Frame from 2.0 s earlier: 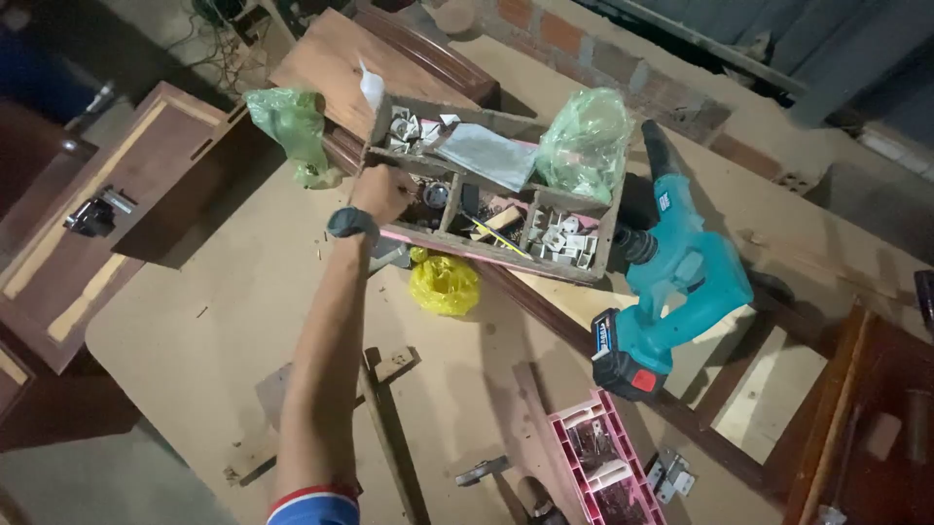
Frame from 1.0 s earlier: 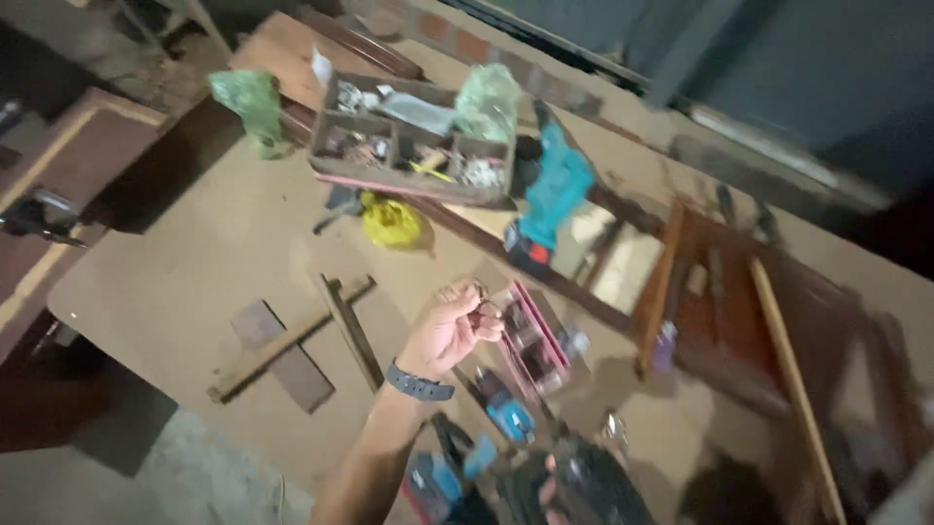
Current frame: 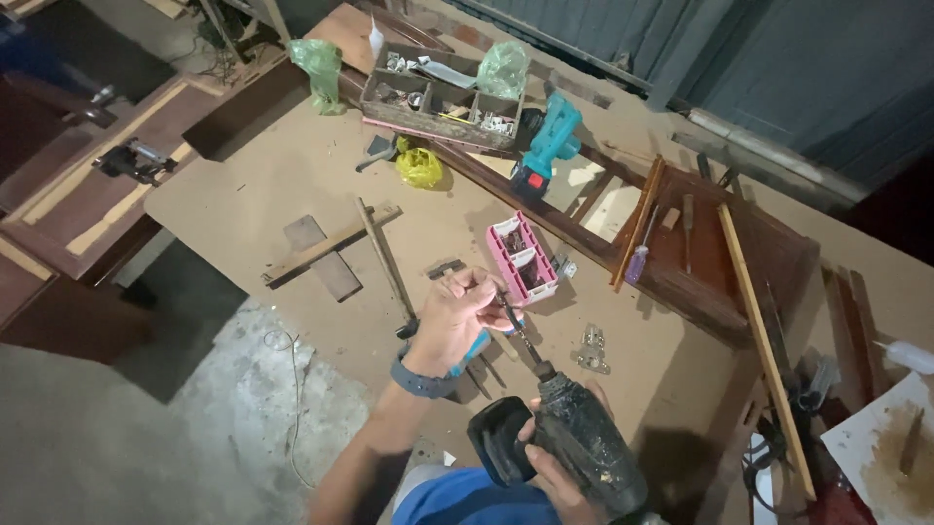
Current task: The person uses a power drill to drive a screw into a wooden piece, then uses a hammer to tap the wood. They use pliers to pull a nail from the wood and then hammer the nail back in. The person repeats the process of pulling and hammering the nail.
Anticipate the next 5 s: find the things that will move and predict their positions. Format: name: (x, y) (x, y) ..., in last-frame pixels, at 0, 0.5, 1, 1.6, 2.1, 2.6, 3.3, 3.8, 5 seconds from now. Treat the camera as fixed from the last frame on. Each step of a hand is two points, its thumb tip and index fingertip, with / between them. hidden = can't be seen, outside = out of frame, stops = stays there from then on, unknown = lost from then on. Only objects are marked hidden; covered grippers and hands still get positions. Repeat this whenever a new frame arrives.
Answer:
black cordless drill: (584, 445) (576, 404) (565, 394) (535, 416) (531, 442) (532, 451) (523, 455) (519, 446) (512, 442)
large hammer with long handle: (385, 265) (385, 265) (380, 261) (391, 244) (352, 253) (335, 256) (330, 220) (337, 203) (332, 196)
left hand: (492, 286)/(502, 292) (496, 276)/(521, 284) (404, 305)/(398, 305) (391, 243)/(401, 244) (369, 267)/(389, 268) (360, 278)/(381, 275) (369, 261)/(388, 264) (382, 253)/(397, 260) (382, 252)/(396, 266)
right hand: (531, 453)/(579, 382) (532, 413)/(545, 370) (519, 404)/(535, 371) (494, 429)/(538, 365) (495, 454)/(526, 389) (494, 460)/(518, 400) (487, 460)/(518, 396) (482, 453)/(511, 391) (477, 443)/(508, 384)

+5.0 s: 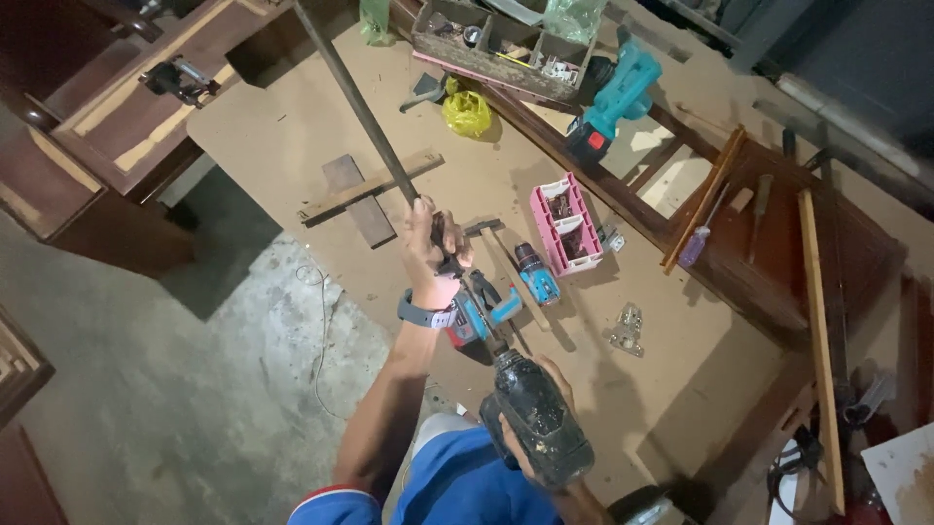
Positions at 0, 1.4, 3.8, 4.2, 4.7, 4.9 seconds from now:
black cordless drill: (539, 416) (536, 421) (644, 367) stops
large hammer with long handle: (376, 134) (393, 140) (368, 173) (388, 168) (415, 232) (447, 243)
long narrow wooden strip: (371, 187) (371, 187) (371, 187) (371, 187) (380, 189) (394, 204)
left hand: (425, 202)/(438, 219) (433, 209)/(442, 215) (313, 156)/(316, 181) (314, 133)/(345, 166) (343, 171)/(348, 175) (378, 217)/(374, 201)

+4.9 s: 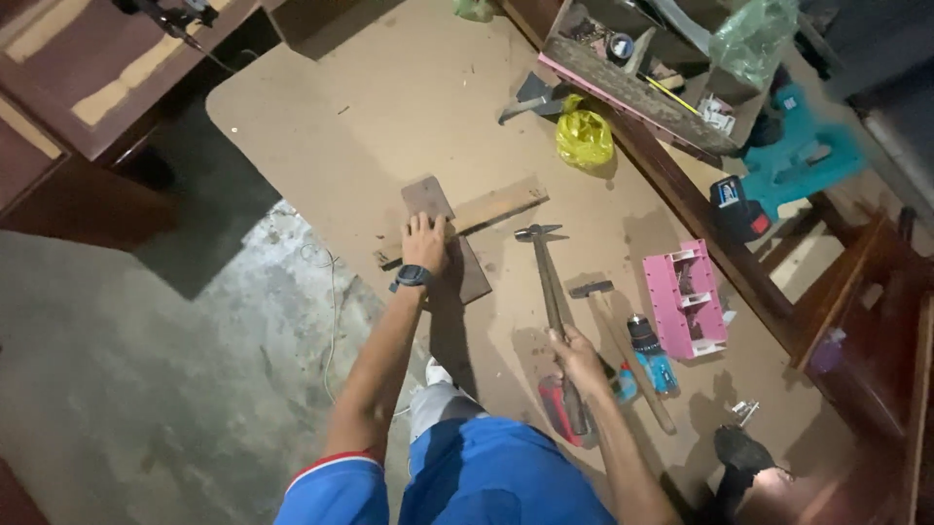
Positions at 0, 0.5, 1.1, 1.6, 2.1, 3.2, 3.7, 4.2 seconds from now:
large hammer with long handle: (556, 314) (530, 307) (501, 267) (493, 264) (488, 272) (490, 273) (490, 273) (503, 260)
long narrow wooden strip: (461, 223) (392, 265) (391, 263) (390, 261) (379, 250) (379, 250) (378, 251) (385, 257)
left hand: (442, 238)/(439, 218) (388, 270)/(375, 275) (391, 259)/(383, 276) (390, 257)/(381, 278) (385, 242)/(364, 271) (381, 243)/(369, 264) (380, 244)/(370, 267) (383, 253)/(375, 268)
right hand: (550, 333)/(545, 329) (525, 329)/(522, 321) (502, 276)/(501, 284) (492, 283)/(497, 275) (487, 283)/(491, 292) (485, 292)/(489, 298) (485, 279)/(496, 282) (501, 277)/(502, 277)

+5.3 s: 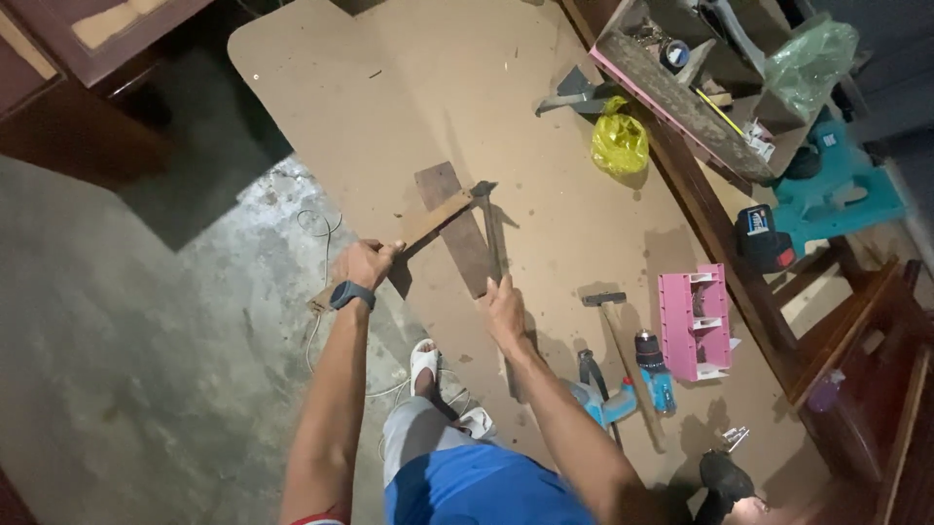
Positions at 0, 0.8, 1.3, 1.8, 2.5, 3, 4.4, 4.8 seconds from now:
large hammer with long handle: (496, 277) (506, 273) (554, 301) (517, 304) stops
long narrow wooden strip: (398, 246) (395, 246) (399, 258) (431, 246) (463, 223) (453, 216) (427, 232) (427, 232)
long metal pincer pliers: (594, 382) (594, 382) (594, 382) (594, 382) (594, 382) (581, 377) (593, 360) (643, 325)
blue cordless drill with red battery: (619, 405) (619, 405) (619, 405) (619, 405) (619, 405) (619, 405) (619, 405) (590, 391)
left hand: (398, 242)/(387, 262) (398, 243)/(387, 266) (404, 254)/(402, 274) (415, 228)/(443, 264) (425, 228)/(406, 217) (445, 242)/(413, 227) (341, 306)/(344, 302) (559, 383)/(544, 346)
right hand: (496, 279)/(493, 288) (499, 280)/(500, 291) (558, 302)/(558, 300) (604, 349)/(624, 332) (670, 463)/(680, 454) (577, 370)/(586, 374) (577, 361)/(597, 366) (649, 314)/(662, 323)

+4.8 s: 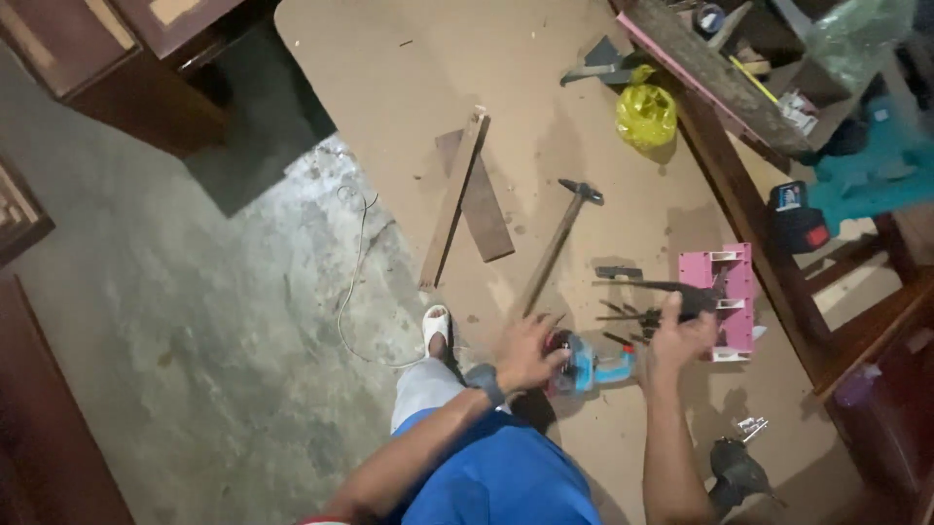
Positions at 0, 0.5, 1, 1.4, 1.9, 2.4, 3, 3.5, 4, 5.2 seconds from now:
long narrow wooden strip: (454, 198) (454, 198) (457, 192) (414, 180) (437, 198) (475, 251) (481, 288) (491, 310) (491, 321) (488, 275)
long metal pincer pliers: (664, 302) (575, 259) (508, 172) (499, 174) (548, 208) (625, 319) (694, 383) (691, 395) (648, 394) (540, 254)
left hand: (571, 352)/(560, 316) (560, 296)/(577, 286) (470, 217)/(448, 203) (424, 188)/(427, 192) (442, 206)/(440, 207) (477, 258)/(460, 261) (491, 287)/(484, 275) (497, 311)/(497, 298) (498, 323)/(490, 315) (499, 276)/(481, 258)
right hand: (671, 292)/(684, 302) (553, 291)/(562, 289) (513, 191)/(490, 175) (524, 210)/(482, 184) (592, 277)/(517, 220) (658, 408)/(580, 306) (734, 477)/(643, 365) (725, 485)/(647, 386) (648, 413)/(622, 411) (524, 273)/(515, 284)

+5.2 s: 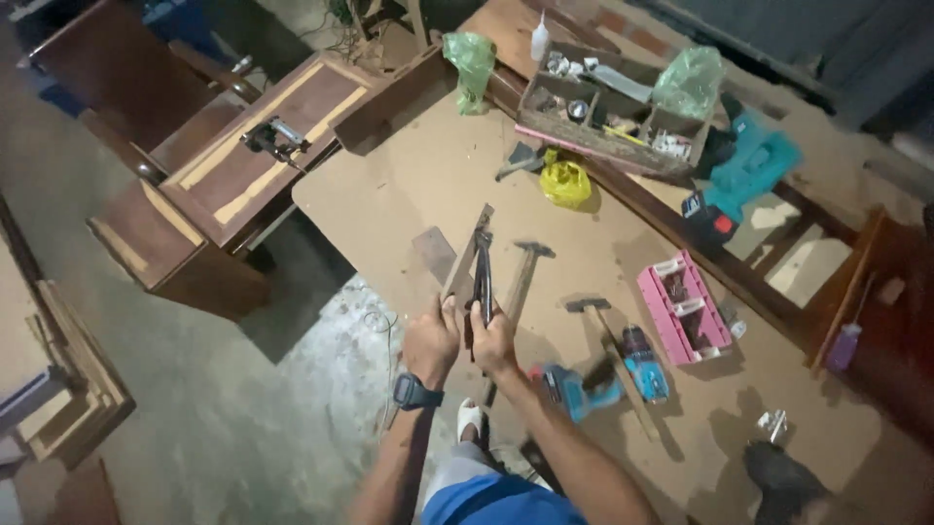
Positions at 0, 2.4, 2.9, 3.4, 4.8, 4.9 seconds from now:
long narrow wooden strip: (444, 303) (402, 213) stops
long metal pincer pliers: (483, 281) hidden hidden (570, 347) (674, 378) (684, 380)
left hand: (451, 301)/(442, 298) (432, 146)/(433, 148) (390, 160)/(387, 158) (402, 165)/(404, 168) (680, 314)/(679, 313) (681, 322)/(685, 318)

